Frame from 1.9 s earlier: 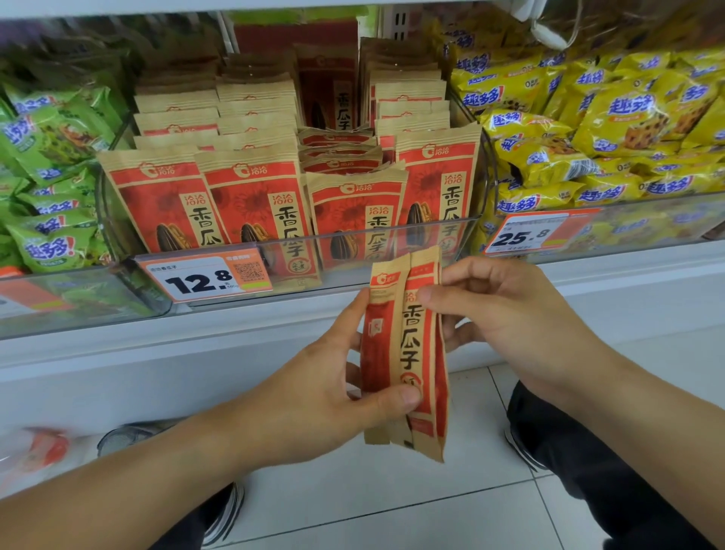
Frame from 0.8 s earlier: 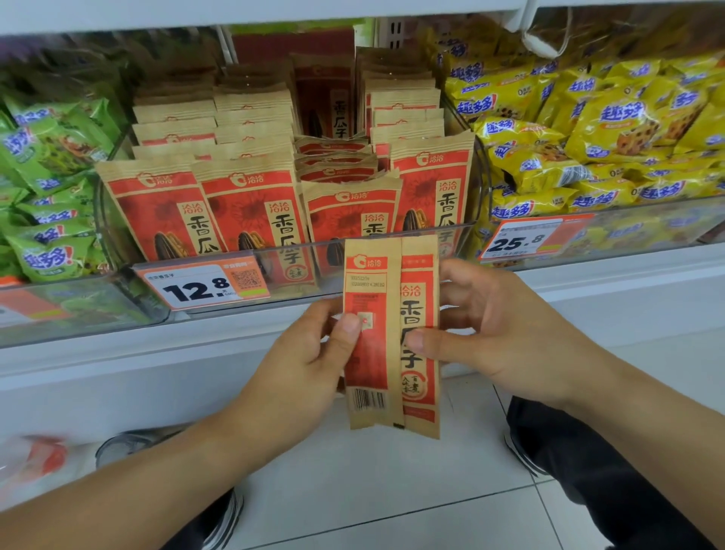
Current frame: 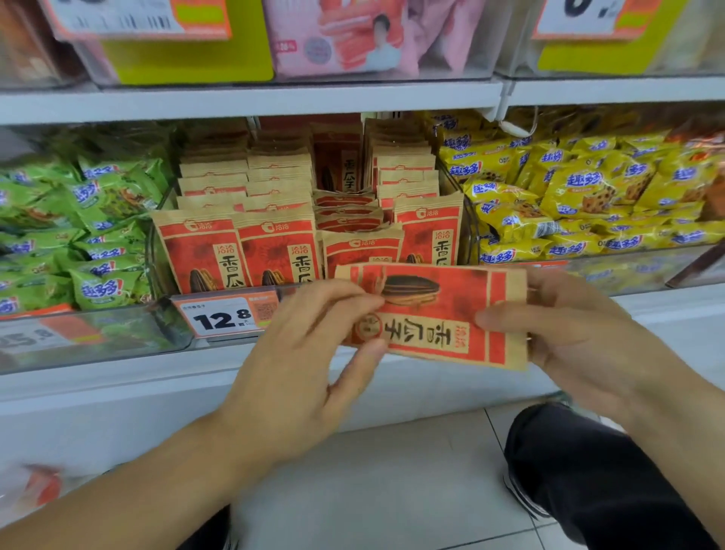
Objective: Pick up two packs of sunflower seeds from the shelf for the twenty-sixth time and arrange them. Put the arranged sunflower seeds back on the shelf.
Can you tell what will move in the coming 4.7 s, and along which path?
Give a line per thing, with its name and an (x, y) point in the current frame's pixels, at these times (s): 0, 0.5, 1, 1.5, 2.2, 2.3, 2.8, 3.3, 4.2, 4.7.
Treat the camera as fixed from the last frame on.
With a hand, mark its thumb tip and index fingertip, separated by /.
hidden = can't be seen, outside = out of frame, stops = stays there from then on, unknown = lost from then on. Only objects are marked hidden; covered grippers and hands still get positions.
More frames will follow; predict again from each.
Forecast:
red and tan sunflower seed packs: (431, 314) (351, 155) (341, 176) (336, 174) (334, 184) (330, 185) hidden hidden hidden hidden
red and tan sunflower seed packs: (339, 162) (339, 162) (339, 162) (339, 162) (339, 162) (339, 162) (329, 152) (328, 151) (324, 169) (418, 155)
left hand: (381, 337)/(375, 299) (310, 284)/(306, 237) (304, 253)/(306, 222) (306, 252)/(310, 236) (310, 253)/(315, 240) (307, 251)/(315, 241) (304, 244)/(316, 242) (308, 248)/(316, 245) (311, 247)/(320, 235) (284, 259)/(293, 224)
right hand: (480, 324)/(456, 287) (404, 143)/(379, 128) (358, 164)/(352, 149) (351, 160)/(338, 157) (349, 167)/(347, 169) (335, 171)/(335, 175) (329, 159)/(334, 163) (324, 162)/(335, 176) (343, 177)/(344, 180) (531, 75)/(543, 77)

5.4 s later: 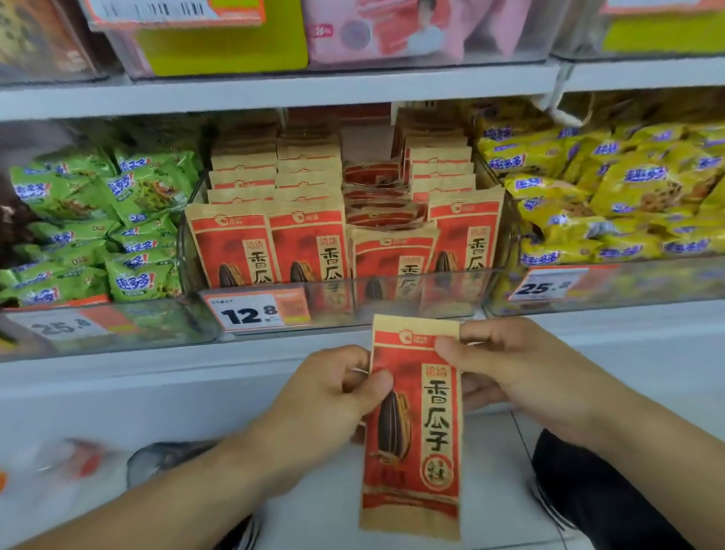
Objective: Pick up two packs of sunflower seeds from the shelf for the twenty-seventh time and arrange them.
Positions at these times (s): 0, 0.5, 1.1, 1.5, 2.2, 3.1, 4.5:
red and tan sunflower seed packs: (413, 422) (424, 398) (421, 396) (427, 397) (423, 415) (432, 401) (436, 429)
left hand: (389, 372)/(394, 384) (405, 398)/(414, 401) (414, 431)/(417, 404) (377, 365)/(400, 379) (399, 375)/(405, 386) (432, 448)/(406, 454) (422, 454)/(424, 482)
right hand: (436, 346)/(417, 355) (438, 372)/(423, 361) (453, 459)/(417, 378) (465, 454)/(426, 369) (404, 362)/(425, 386) (442, 355)/(446, 381) (445, 468)/(450, 495)

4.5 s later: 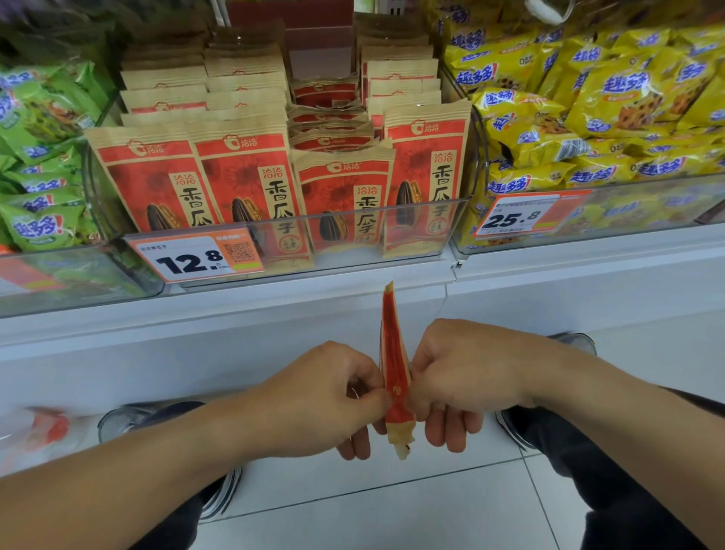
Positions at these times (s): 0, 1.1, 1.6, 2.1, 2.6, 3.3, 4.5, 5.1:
red and tan sunflower seed packs: (395, 369) (377, 340) (372, 367) (364, 365) (354, 338) (379, 340) (363, 370) (369, 387)
left hand: (384, 394)/(386, 421) (355, 308)/(368, 321) (395, 302)/(389, 270) (371, 297)/(409, 299) (351, 274)/(354, 266) (389, 336)/(400, 339) (373, 305)/(361, 244) (350, 296)/(368, 258)
right hand: (406, 406)/(410, 431) (414, 294)/(411, 300) (388, 302)/(391, 311) (386, 300)/(385, 308) (363, 404)/(375, 424) (376, 403)/(393, 411) (388, 326)/(398, 313) (376, 332)/(383, 319)

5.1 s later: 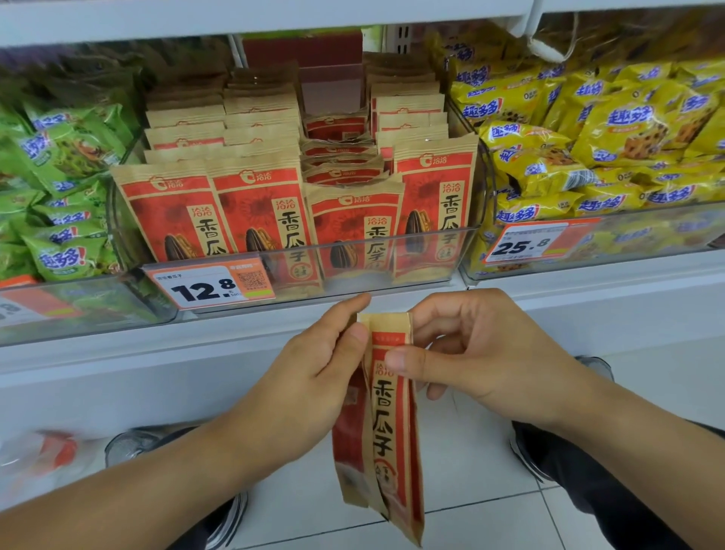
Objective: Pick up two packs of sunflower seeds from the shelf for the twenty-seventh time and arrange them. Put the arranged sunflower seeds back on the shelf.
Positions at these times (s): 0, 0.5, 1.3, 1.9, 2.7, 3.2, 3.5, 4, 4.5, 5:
red and tan sunflower seed packs: (381, 420) (390, 387) (390, 358) (363, 350) (395, 196) (352, 197) (331, 197) (341, 213) (356, 216) (356, 216)
red and tan sunflower seed packs: (433, 206) (433, 206) (433, 206) (433, 206) (433, 206) (433, 206) (433, 206) (433, 206) (433, 206) (439, 193)
left hand: (361, 326)/(378, 287) (411, 381)/(395, 278) (390, 419)/(375, 274) (418, 397)/(400, 272) (270, 225)/(255, 155) (287, 239)/(268, 150) (290, 231)/(269, 147) (310, 216)/(297, 137) (331, 184)/(313, 138) (345, 154)/(331, 134)
right hand: (387, 363)/(394, 350) (413, 321)/(410, 321) (399, 363)/(392, 282) (393, 321)/(384, 257) (431, 196)/(448, 173) (359, 163)/(353, 136) (355, 201)/(317, 109) (329, 168)/(330, 126) (313, 138)/(319, 89) (438, 176)/(422, 136)

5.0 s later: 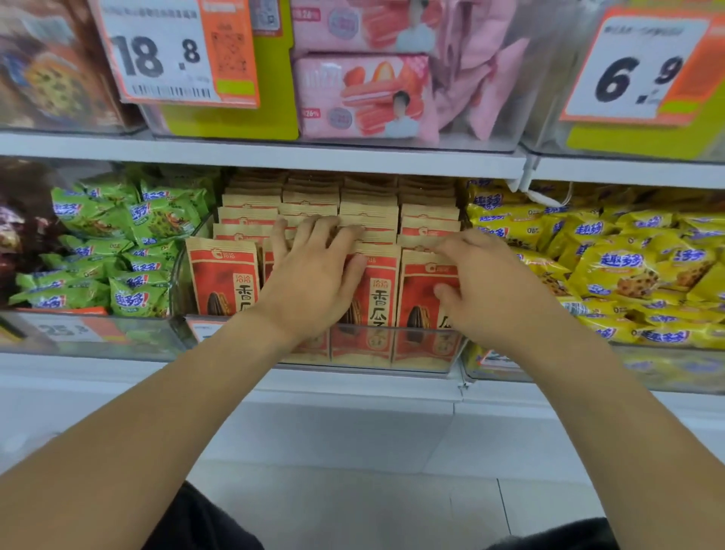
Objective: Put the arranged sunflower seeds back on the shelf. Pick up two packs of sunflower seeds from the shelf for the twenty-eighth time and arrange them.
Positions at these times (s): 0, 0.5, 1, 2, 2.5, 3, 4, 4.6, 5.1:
red and tan sunflower seed packs: (431, 304) hidden (310, 445) (362, 482) (353, 466) (329, 464) (328, 500) (365, 473) (348, 477)
left hand: (363, 254)/(358, 233) (328, 229)/(337, 208) (325, 369)/(343, 396) (348, 469)/(355, 467) (312, 432)/(336, 447) (295, 428)/(309, 439) (332, 454)/(338, 468) (370, 533)/outside (361, 505)/(360, 527)
right hand: (440, 283)/(432, 247) (470, 230)/(505, 195) (380, 343)/(371, 366) (388, 542)/(377, 466) (385, 520)/(365, 447) (365, 508)/(359, 462) (349, 447)/(348, 472) (371, 439)/(379, 455) (368, 512)/(377, 534)

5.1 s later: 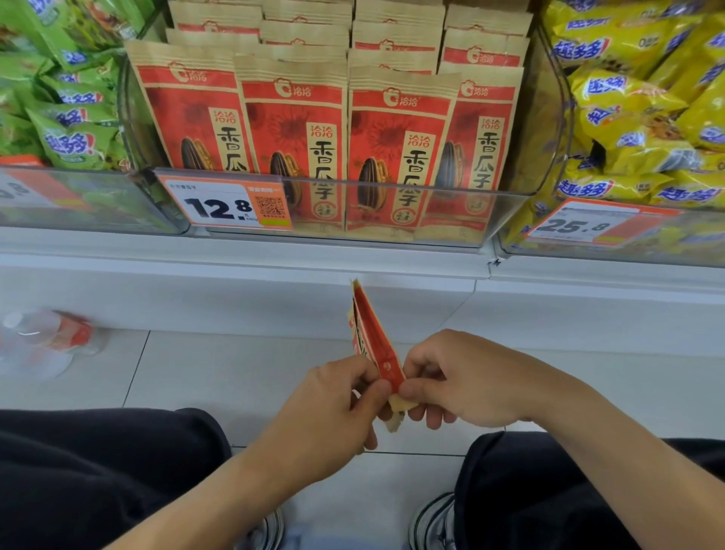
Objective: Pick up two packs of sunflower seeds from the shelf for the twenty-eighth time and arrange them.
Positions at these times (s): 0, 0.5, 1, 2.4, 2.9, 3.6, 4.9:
red and tan sunflower seed packs: (377, 354) (381, 398) (373, 363) (409, 352) (396, 349) (379, 380) (379, 404)
left hand: (386, 377)/(385, 396) (358, 386)/(378, 398) (337, 350)/(358, 351) (403, 391)/(401, 403) (388, 382)/(387, 407) (380, 345)/(381, 368) (375, 348)/(375, 339)
right hand: (393, 384)/(403, 403) (355, 441)/(388, 457) (402, 319)/(408, 324) (415, 304)/(415, 311) (391, 377)/(415, 400) (391, 408)/(404, 425) (383, 368)/(392, 358)

